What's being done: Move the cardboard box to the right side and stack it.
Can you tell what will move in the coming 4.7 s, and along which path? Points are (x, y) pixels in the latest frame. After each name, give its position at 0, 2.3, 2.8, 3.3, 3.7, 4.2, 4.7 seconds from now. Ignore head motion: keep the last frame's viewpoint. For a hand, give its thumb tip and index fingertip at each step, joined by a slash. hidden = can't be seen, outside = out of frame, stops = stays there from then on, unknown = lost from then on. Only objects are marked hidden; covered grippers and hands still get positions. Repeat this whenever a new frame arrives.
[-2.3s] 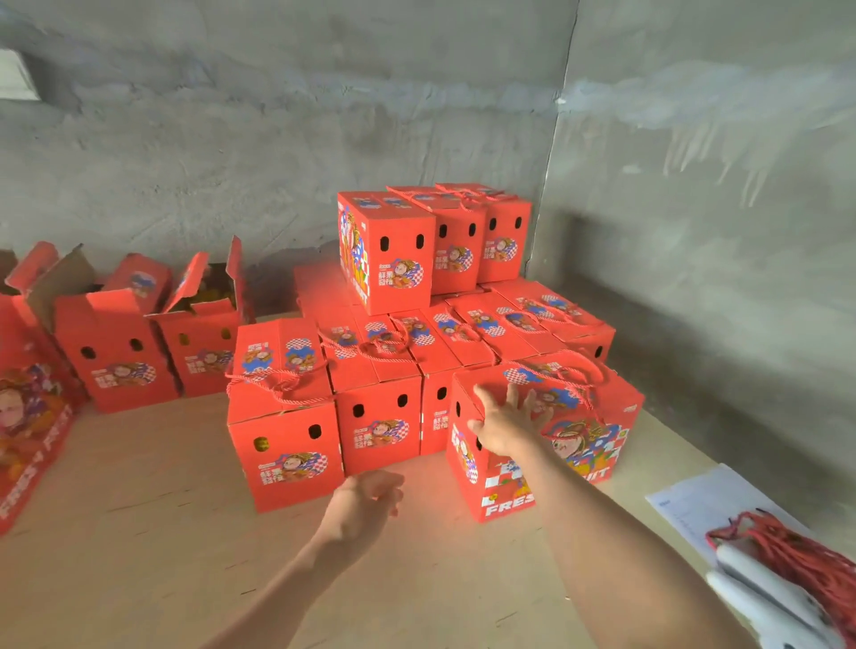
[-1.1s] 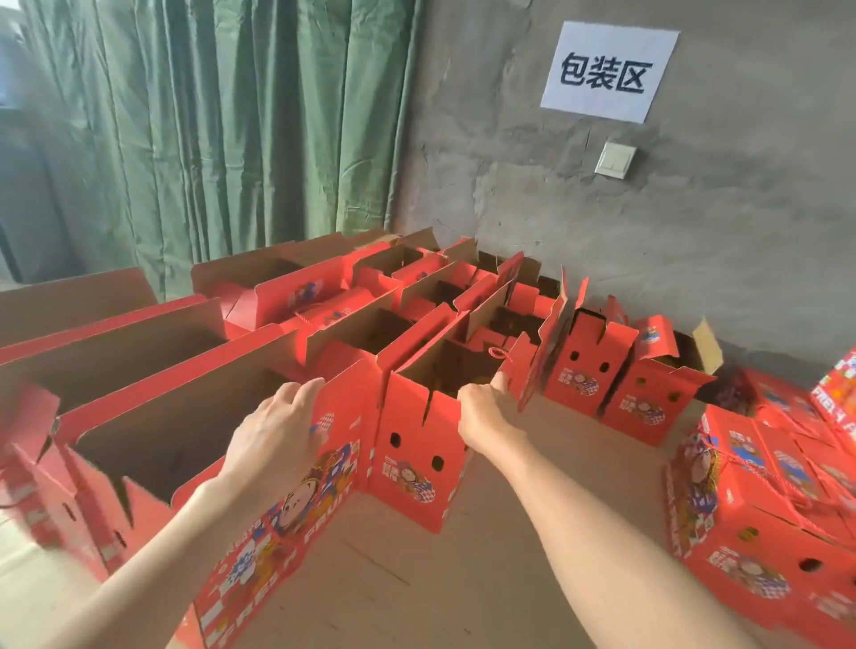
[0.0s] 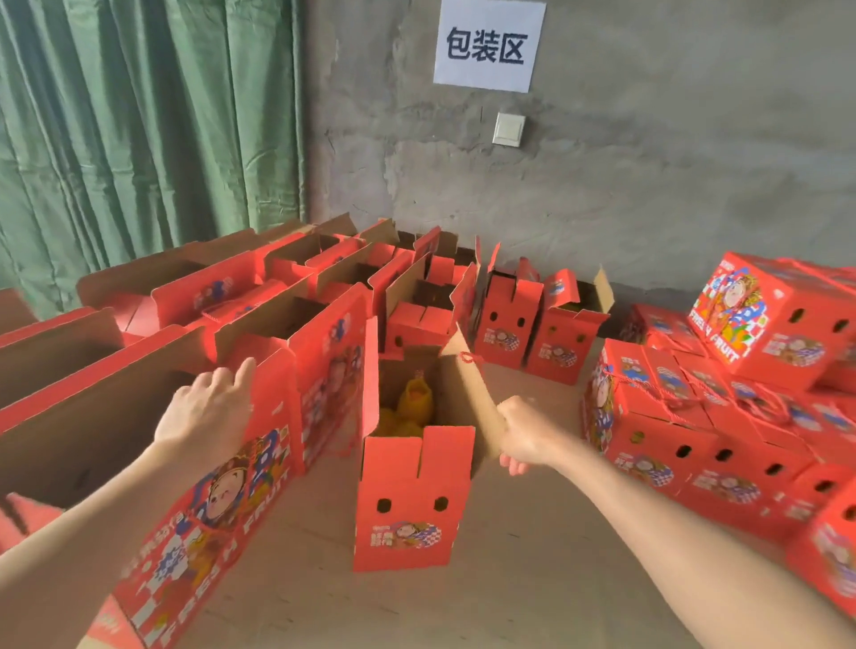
red fruit gift box with rope handles: (417, 462) hidden hidden (549, 573) stops

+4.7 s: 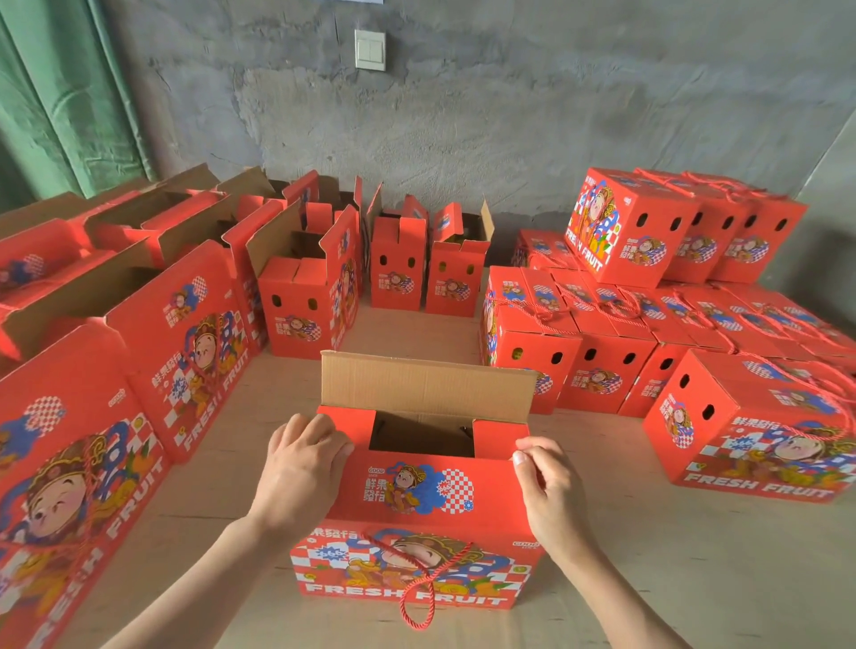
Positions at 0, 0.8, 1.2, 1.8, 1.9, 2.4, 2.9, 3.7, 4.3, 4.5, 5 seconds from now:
left hand: (343, 434)/(339, 457) (345, 433)/(352, 440) (334, 435)/(348, 422) (339, 438)/(311, 375) (337, 442)/(315, 369) (363, 449)/(329, 409) (366, 444)/(368, 394) (410, 451)/(398, 397) (403, 455)/(401, 396) (374, 454)/(393, 405) (371, 448)/(391, 405)
right hand: (522, 457)/(516, 457) (513, 465)/(511, 456) (513, 459)/(503, 454) (504, 464)/(517, 406) (503, 466)/(513, 422) (495, 453)/(490, 421) (487, 456)/(472, 417) (486, 453)/(469, 417) (461, 450)/(448, 413) (463, 452)/(445, 413) (467, 455)/(444, 424)

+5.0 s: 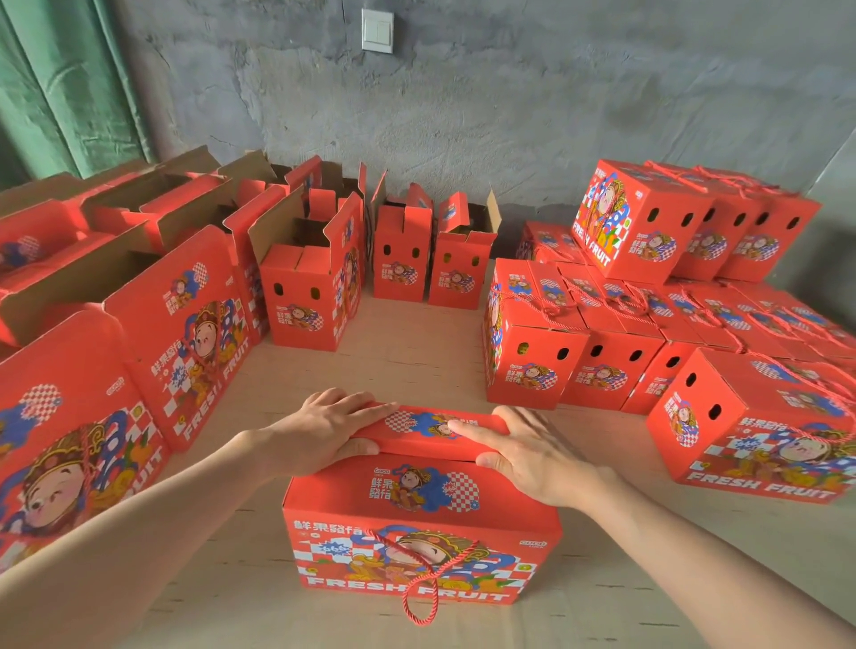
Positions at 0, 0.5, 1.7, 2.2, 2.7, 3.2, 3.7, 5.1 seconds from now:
red fruit gift box with rope handles: (420, 506) (419, 507) (410, 473) (408, 469) (423, 464) (424, 472) (435, 453) (513, 449)
left hand: (378, 444)/(397, 400) (384, 440)/(400, 396) (413, 422)/(404, 390) (379, 394)/(363, 421) (361, 433)/(372, 460) (407, 304)/(396, 350) (375, 386)/(381, 378) (491, 444)/(450, 376)
right hand: (474, 453)/(452, 421) (470, 464)/(451, 422) (470, 473)/(485, 422) (476, 459)/(485, 483) (448, 355)/(436, 360) (407, 358)/(393, 347) (423, 280)/(419, 286) (551, 458)/(521, 382)

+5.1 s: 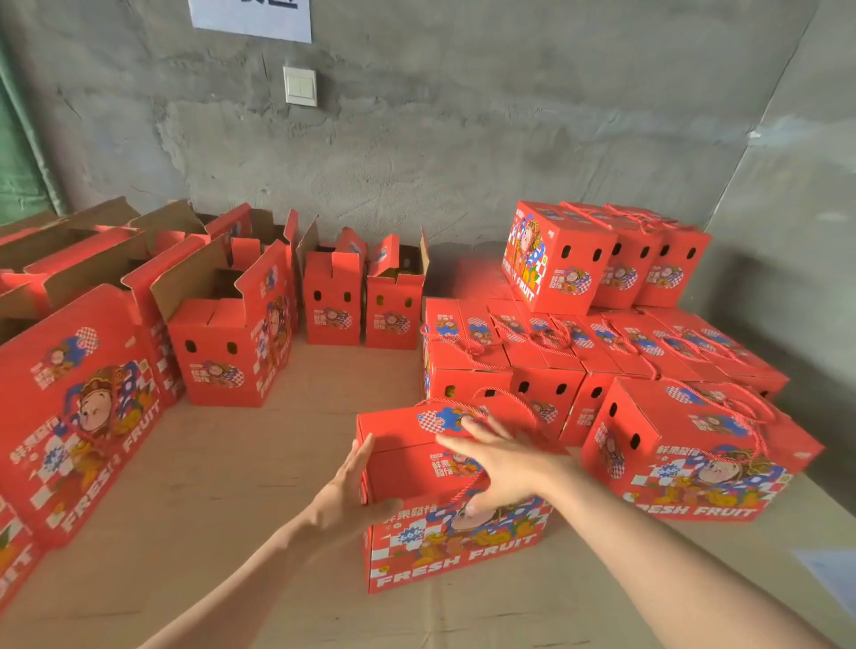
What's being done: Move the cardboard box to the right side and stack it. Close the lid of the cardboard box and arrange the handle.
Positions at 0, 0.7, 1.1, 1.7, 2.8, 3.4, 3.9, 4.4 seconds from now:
red fruit gift box with rope handles: (457, 492) (539, 457) (562, 455) (560, 439) stops
red fruit gift box with rope handles: (396, 297) (396, 297) (396, 297) (396, 297) (384, 306) (356, 377) (334, 455) (411, 479)
red fruit gift box with open flaps: (334, 290) (334, 290) (334, 290) (334, 290) (320, 302) (275, 358) (197, 454) (182, 435)
left hand: (403, 503)/(364, 430) (504, 433)/(488, 392) (394, 439)/(404, 421) (299, 353)/(311, 337) (326, 316)/(320, 318) unknown
right hand: (469, 510)/(437, 430) (565, 450)/(528, 408) (485, 430)/(480, 409) (371, 344)/(353, 326) (380, 335)/(374, 333) (355, 447)/(354, 441) (306, 566)/(302, 535) (475, 475)/(479, 514)

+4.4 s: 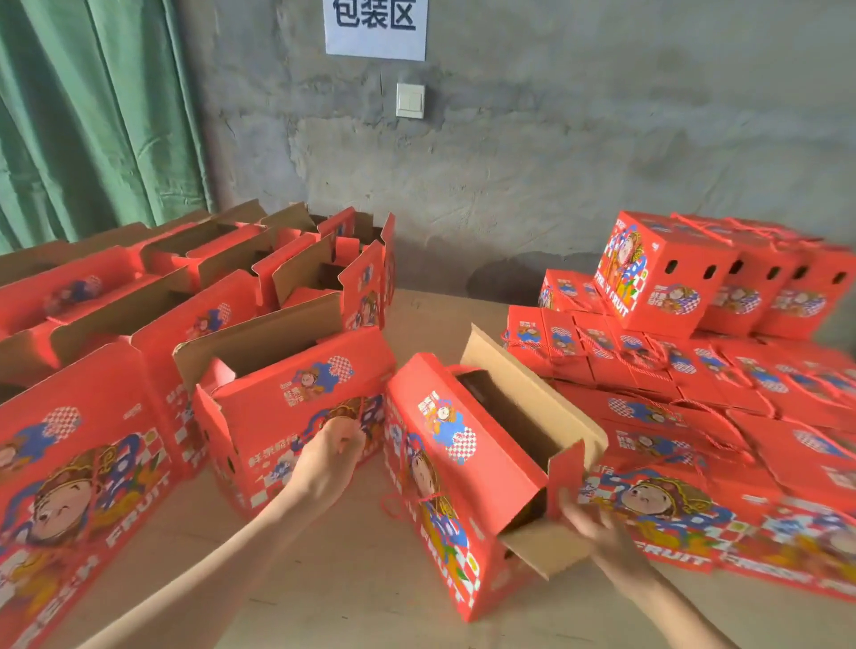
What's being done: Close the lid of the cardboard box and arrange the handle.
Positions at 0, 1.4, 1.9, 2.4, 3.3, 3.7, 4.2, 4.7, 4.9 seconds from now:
red fruit gift box with rope handles: (481, 475) (407, 550) (403, 549) (399, 547) (398, 547) (399, 547) (403, 545) (402, 559) (402, 557)
left hand: (357, 430)/(360, 434) (261, 466)/(287, 471) unknown
right hand: (547, 484)/(548, 524) (549, 527)/(501, 533) unknown

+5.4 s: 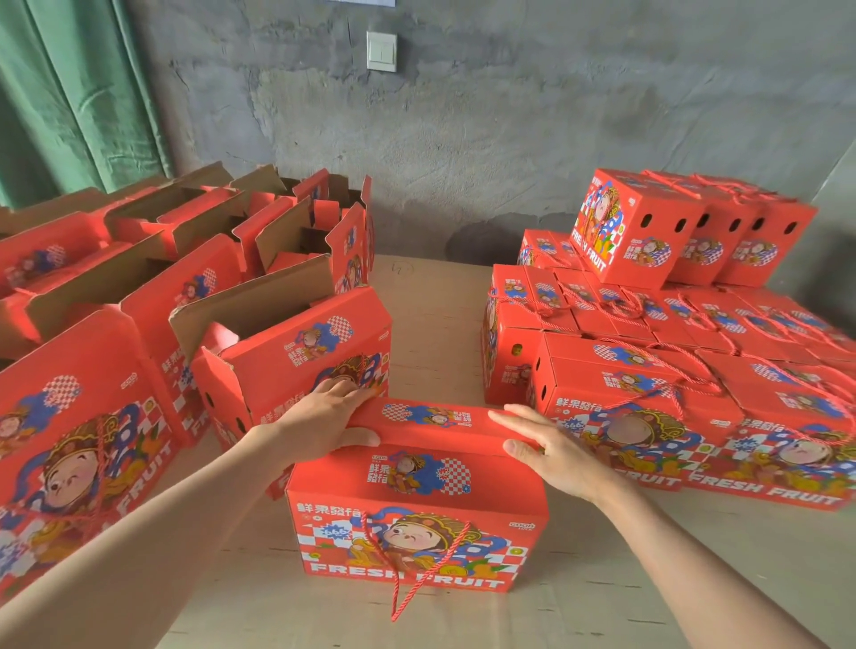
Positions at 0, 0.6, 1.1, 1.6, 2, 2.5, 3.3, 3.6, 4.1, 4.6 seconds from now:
red fruit gift box with rope handles: (416, 494) (416, 494) (415, 494) (422, 490) (418, 494) (441, 509) (441, 523) (441, 536) (444, 516) (435, 490)
left hand: (384, 435)/(374, 385) (386, 429)/(390, 383) (382, 423)/(389, 387) (379, 451)/(391, 412) (435, 529)/(433, 482) (403, 461)/(367, 404) (391, 393)/(391, 413) (425, 350)/(408, 385) (384, 414)/(398, 402) (383, 375)/(390, 372)
right hand: (499, 441)/(486, 408) (501, 440)/(481, 410) (481, 463)/(464, 420) (487, 457)/(464, 428) (467, 429)/(451, 405) (458, 485)/(495, 437) (484, 348)/(473, 354) (434, 383)/(414, 389) (457, 328)/(435, 324) (450, 247)/(441, 247)

